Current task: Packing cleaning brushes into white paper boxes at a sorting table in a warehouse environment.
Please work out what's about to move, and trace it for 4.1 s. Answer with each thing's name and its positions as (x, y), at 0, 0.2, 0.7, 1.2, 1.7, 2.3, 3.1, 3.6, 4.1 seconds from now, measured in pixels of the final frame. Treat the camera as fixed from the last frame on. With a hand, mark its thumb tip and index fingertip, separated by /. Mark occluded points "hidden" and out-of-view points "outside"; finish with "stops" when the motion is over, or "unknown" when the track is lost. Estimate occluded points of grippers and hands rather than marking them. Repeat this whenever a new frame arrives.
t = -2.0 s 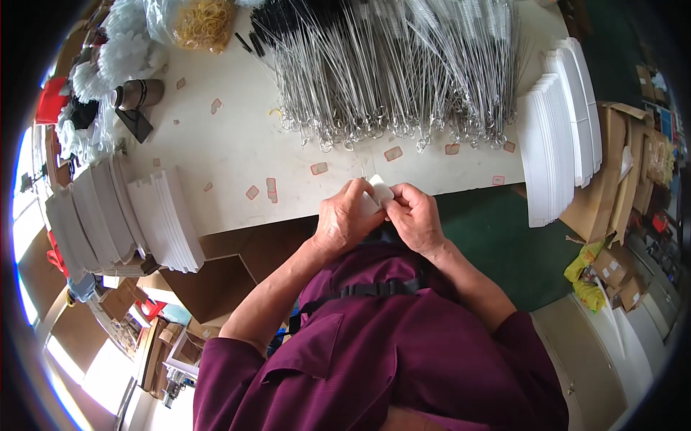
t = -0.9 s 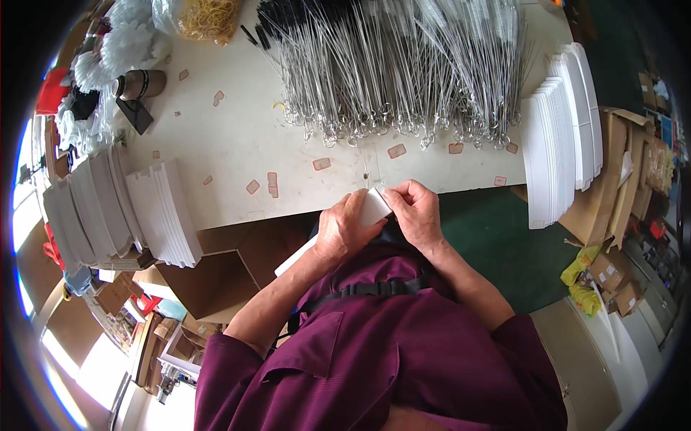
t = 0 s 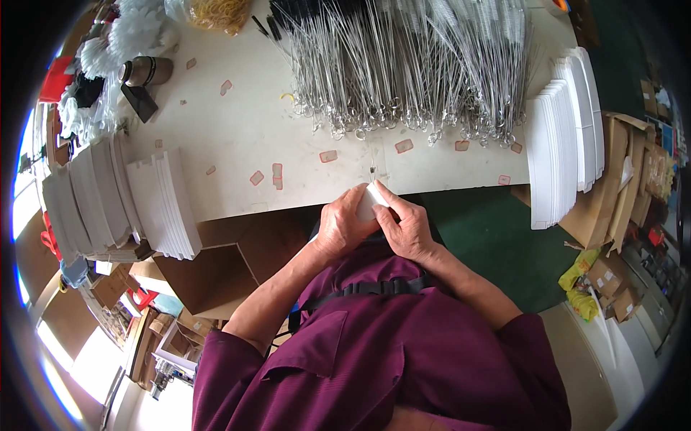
long white paper box: (358, 209) (324, 231) (211, 216) (193, 208) stops
long white paper box: hidden hidden hidden hidden (529, 152) (540, 162) (406, 176) (370, 178) (359, 179)
left hand: (379, 213)/(368, 187) (377, 216)/(362, 191) (224, 202)/(220, 204) (205, 188)/(193, 174) (299, 193)/(296, 175) (346, 179)/(347, 159) (402, 194)/(421, 153) (387, 196)/(399, 153) (384, 194)/(391, 152)
right hand: (377, 208)/(379, 180) (379, 204)/(378, 183) (397, 187)/(393, 184) (485, 184)/(495, 176) (528, 192)/(548, 176) (544, 199)/(567, 183) (457, 188)/(453, 179) (450, 174)/(447, 162) (430, 186)/(440, 167)

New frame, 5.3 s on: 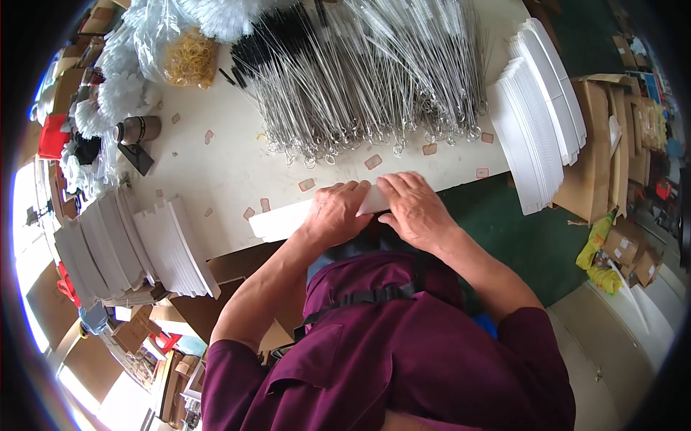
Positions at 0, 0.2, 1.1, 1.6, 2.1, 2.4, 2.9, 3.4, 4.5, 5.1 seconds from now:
long white paper box: (335, 209) (336, 210) (358, 220) (374, 231) (379, 228) (375, 230) (367, 226) (336, 220) (345, 247) (359, 231)
left hand: (364, 216)/(363, 186) (363, 222)/(360, 190) (358, 236)/(349, 218) (369, 239)/(354, 250) (361, 239)/(351, 243) (319, 251)/(314, 257) (339, 227)/(332, 206) (372, 220)/(353, 203) (384, 225)/(374, 201) (385, 227)/(366, 200)
right hand: (385, 214)/(384, 178) (384, 215)/(382, 186) (377, 220)/(390, 210) (365, 212)/(385, 219) (384, 199)/(403, 209) (408, 186)/(426, 198) (394, 181)/(414, 192) (415, 159)/(422, 157) (385, 209)/(385, 199) (382, 207)/(381, 208)

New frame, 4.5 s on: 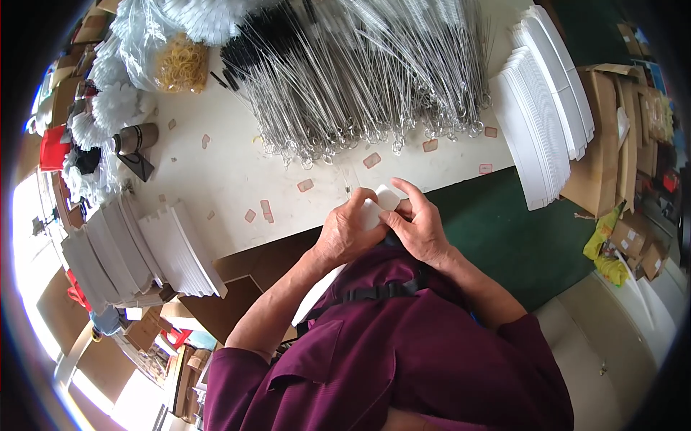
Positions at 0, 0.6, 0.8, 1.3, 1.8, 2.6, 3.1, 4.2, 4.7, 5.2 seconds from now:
long white paper box: (345, 248) (358, 232) (372, 224) (373, 227) (375, 228) (360, 230) (353, 233) (234, 231) (224, 204) (237, 214)
left hand: (384, 225)/(373, 201) (386, 226)/(366, 199) (390, 229)/(370, 208) (390, 228)/(372, 213) (390, 233)/(372, 214) (372, 230)/(360, 207) (370, 231)/(356, 208) (243, 194)/(228, 185) (244, 189)/(228, 166) (259, 213)/(256, 185)
right hand: (384, 210)/(385, 199) (381, 207)/(381, 208) (387, 204)/(390, 210) (382, 213)/(387, 210) (383, 209)/(389, 213) (371, 234)/(371, 206) (367, 236)/(366, 206) (480, 136)/(487, 130) (486, 115)/(492, 113) (484, 100)/(484, 100)

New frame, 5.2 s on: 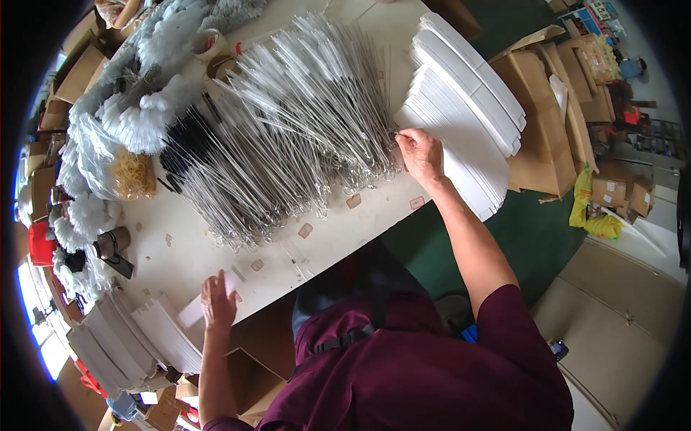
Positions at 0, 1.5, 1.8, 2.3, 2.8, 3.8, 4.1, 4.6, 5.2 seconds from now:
bunch of white-bristled wire brushes: hidden (377, 122) (385, 135) (380, 155) (351, 175) (327, 182) (322, 190) (264, 172) (251, 185)
bunch of black-bristled wire brushes: hidden hidden hidden hidden hidden (233, 174) (242, 167) (187, 197) (199, 293)
left hand: (230, 294)/(220, 270) (376, 192)/(380, 197) (395, 221)/(398, 227) (322, 225)/(315, 222) (324, 225)/(322, 229) (284, 221)/(271, 213) (284, 211)/(281, 213) (211, 248)/(214, 248) (149, 302)/(165, 313)
right hand: (399, 135)/(401, 134) (374, 113)/(360, 119) (385, 123)/(370, 129) (378, 152)/(369, 167) (354, 183)/(351, 200) (330, 187)/(330, 202) (328, 195)/(329, 209) (263, 173)/(261, 187) (268, 190)/(274, 201)

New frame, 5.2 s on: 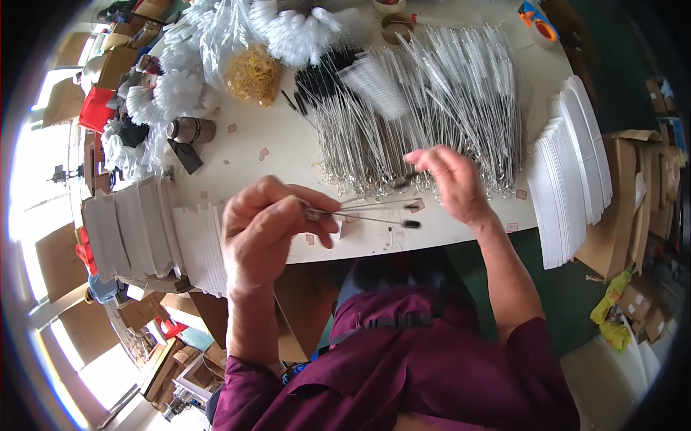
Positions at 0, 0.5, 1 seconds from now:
bunch of white-bristled wire brushes: (412, 142) (382, 215) (397, 215)
bunch of black-bristled wire brushes: (362, 212) (376, 216) (395, 215)
left hand: (284, 196)/(294, 217) (323, 189)/(329, 193) (343, 201)/(342, 196)
right hand: (430, 155)/(423, 167) (409, 232)/(399, 242) (418, 234)/(413, 235)

